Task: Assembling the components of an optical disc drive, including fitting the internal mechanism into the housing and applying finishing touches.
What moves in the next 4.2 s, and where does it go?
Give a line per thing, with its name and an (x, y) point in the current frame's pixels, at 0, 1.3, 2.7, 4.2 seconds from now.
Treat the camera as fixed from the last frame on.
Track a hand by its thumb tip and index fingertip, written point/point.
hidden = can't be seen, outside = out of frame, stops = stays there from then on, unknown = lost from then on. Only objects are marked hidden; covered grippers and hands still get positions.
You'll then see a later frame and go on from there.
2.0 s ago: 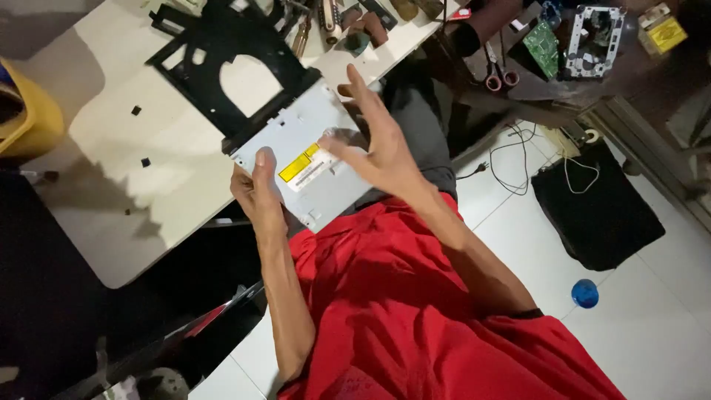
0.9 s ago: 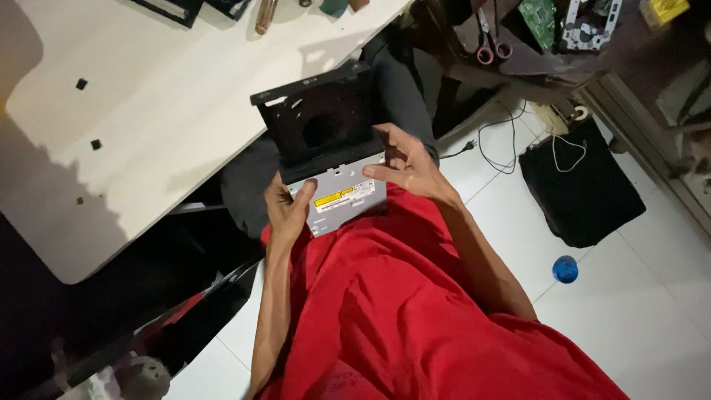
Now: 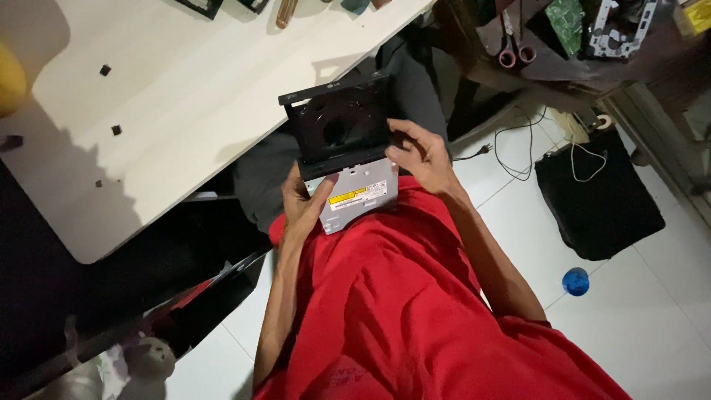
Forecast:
silver optical disc drive with open black tray: (344, 158) (349, 158) outside outside
left hand: (336, 182)/(325, 159) (305, 173)/(313, 154) (100, 33)/outside (133, 45)/outside
right hand: (390, 153)/(388, 127) (390, 155)/(385, 133) outside (250, 1)/outside

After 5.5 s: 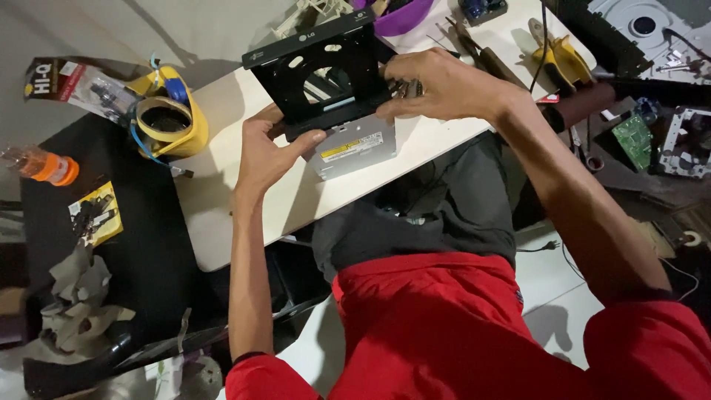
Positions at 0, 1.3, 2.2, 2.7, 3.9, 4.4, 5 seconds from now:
left hand: (321, 138)/(313, 118) (310, 130)/(312, 106) (309, 125)/(306, 100) (332, 142)/(309, 109) (314, 100)/(292, 79) (313, 105)/(305, 79) (326, 134)/(303, 91)
right hand: (385, 116)/(394, 87) (386, 112)/(390, 87) (380, 117)/(379, 75) (386, 124)/(386, 88) (372, 117)/(373, 101) (367, 118)/(358, 103) (366, 130)/(384, 106)

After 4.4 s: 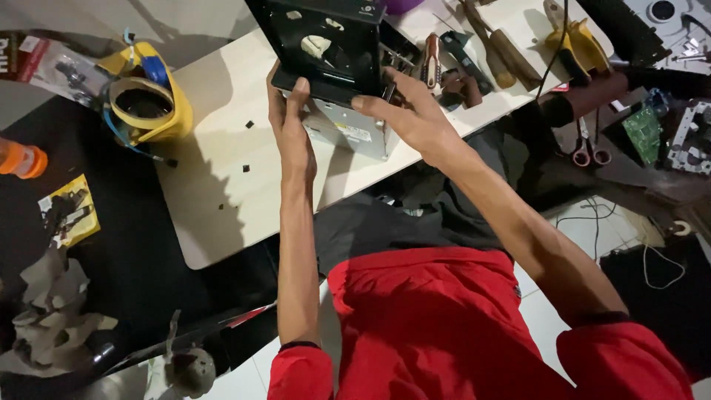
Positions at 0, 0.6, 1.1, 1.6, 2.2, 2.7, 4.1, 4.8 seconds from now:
left hand: (305, 88)/(296, 59) (319, 120)/(294, 73) (314, 111)/(305, 72) (332, 122)/(296, 88) (336, 128)/(317, 86) (336, 120)/(315, 83) (315, 121)/(306, 94) (304, 120)/(291, 97)
right hand: (364, 105)/(354, 87) (363, 117)/(382, 91) (367, 115)/(394, 92) (378, 91)/(409, 67) (354, 110)/(336, 94) (352, 109)/(336, 95) (389, 95)/(392, 55) (393, 93)/(396, 56)

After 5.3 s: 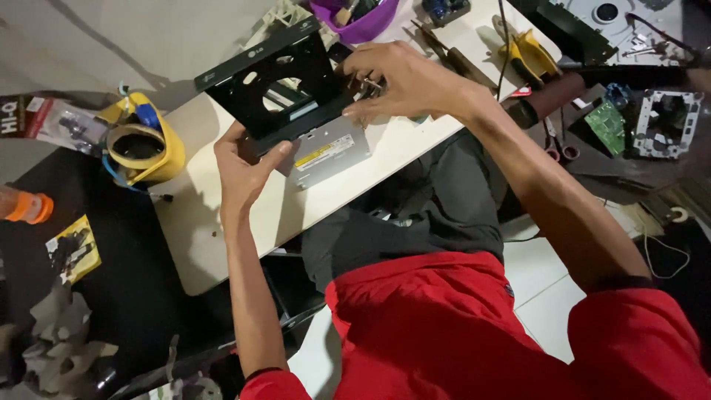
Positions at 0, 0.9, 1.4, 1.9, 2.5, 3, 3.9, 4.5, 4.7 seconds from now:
left hand: (287, 149)/(274, 120) (291, 150)/(274, 119) (299, 145)/(273, 112) (304, 142)/(275, 113) (302, 144)/(278, 112) (294, 137)/(271, 105) (276, 133)/(272, 128) (274, 129)/(265, 125) (273, 132)/(262, 126)
right hand: (351, 112)/(351, 74) (354, 122)/(355, 85) (357, 113)/(354, 81) (352, 115)/(351, 70) (335, 117)/(342, 114) (311, 125)/(300, 121) (313, 129)/(292, 117) (342, 102)/(334, 83) (342, 103)/(338, 85)

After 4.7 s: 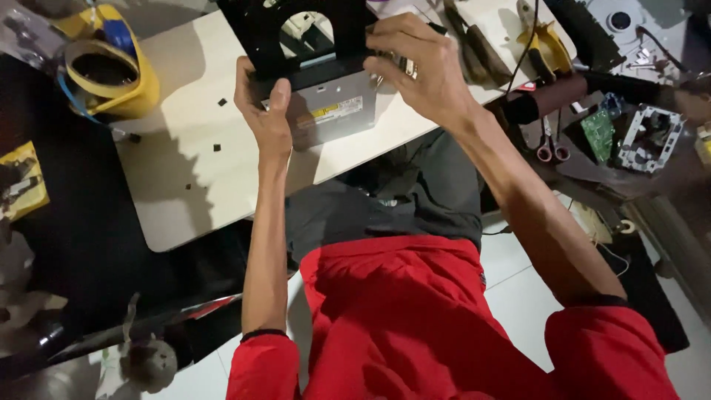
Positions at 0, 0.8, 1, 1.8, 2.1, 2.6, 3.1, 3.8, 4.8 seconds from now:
silver optical disc drive with open black tray: (309, 64) (303, 70) (297, 60) (311, 49) (326, 55) (325, 67) (321, 67) (323, 54) (311, 51)
left hand: (287, 84)/(274, 75) (317, 106)/(262, 86) (326, 115)/(266, 93) (270, 73)/(232, 40) (274, 46)/(299, 26) (273, 81)/(292, 27) (302, 57)/(286, 20) (305, 49)/(294, 18) (355, 104)/(297, 69)
right hand: (369, 64)/(368, 42) (354, 69)/(359, 36) (309, 144)/(326, 57) (346, 106)/(340, 56) (354, 92)/(347, 62) (353, 96)/(359, 54) (345, 117)/(346, 90) (361, 113)/(360, 94) (354, 113)/(370, 79)

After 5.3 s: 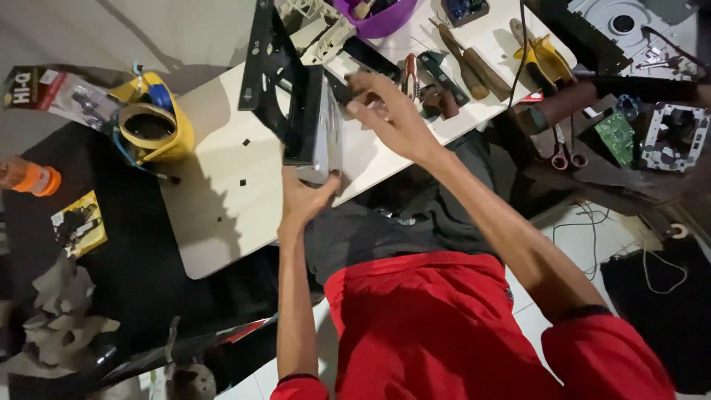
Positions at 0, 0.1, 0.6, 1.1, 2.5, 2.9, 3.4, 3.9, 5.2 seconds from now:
silver optical disc drive with open black tray: (300, 109) (294, 109) (282, 103) (281, 100) (293, 105) (294, 89) (307, 98) (305, 107) (294, 103)
dark thin-framed eyeglasses: (667, 42) (667, 42) (667, 42) (667, 42) (667, 42) (667, 42) (667, 42) (669, 44) outside
left hand: (335, 176)/(313, 149) (321, 181)/(298, 150) (282, 167)/(240, 114) (332, 135)/(302, 93) (291, 153)/(236, 135) (258, 108)/(265, 93) (271, 114)/(268, 88) (257, 119)/(273, 100) (383, 183)/(384, 162)
right hand: (355, 109)/(350, 78) (346, 116)/(342, 63) (336, 125)/(333, 71) (333, 119)/(330, 73) (340, 118)/(349, 67) (339, 89)/(355, 66) (344, 101)/(339, 68) (668, 43)/(675, 34) outside

